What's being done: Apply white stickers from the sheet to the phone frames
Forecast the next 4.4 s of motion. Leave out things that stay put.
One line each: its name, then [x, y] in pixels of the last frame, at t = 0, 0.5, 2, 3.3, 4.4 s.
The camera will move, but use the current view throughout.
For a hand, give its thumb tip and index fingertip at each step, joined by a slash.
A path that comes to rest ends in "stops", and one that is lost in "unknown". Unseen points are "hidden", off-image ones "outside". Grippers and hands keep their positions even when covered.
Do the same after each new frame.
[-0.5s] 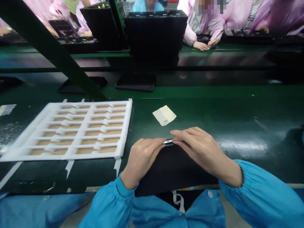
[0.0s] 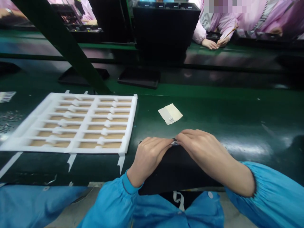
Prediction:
phone frame with blue strips: [173, 142] [173, 143] [192, 185] [196, 157] [189, 177]
left hand: [170, 145]/[173, 142] [168, 145]/[173, 143] [186, 173]/[181, 160] [176, 170]/[179, 166] [176, 178]/[183, 173]
right hand: [186, 143]/[182, 146] [182, 147]/[176, 138] [203, 165]/[198, 149] [209, 162]/[197, 140] [199, 178]/[199, 150]

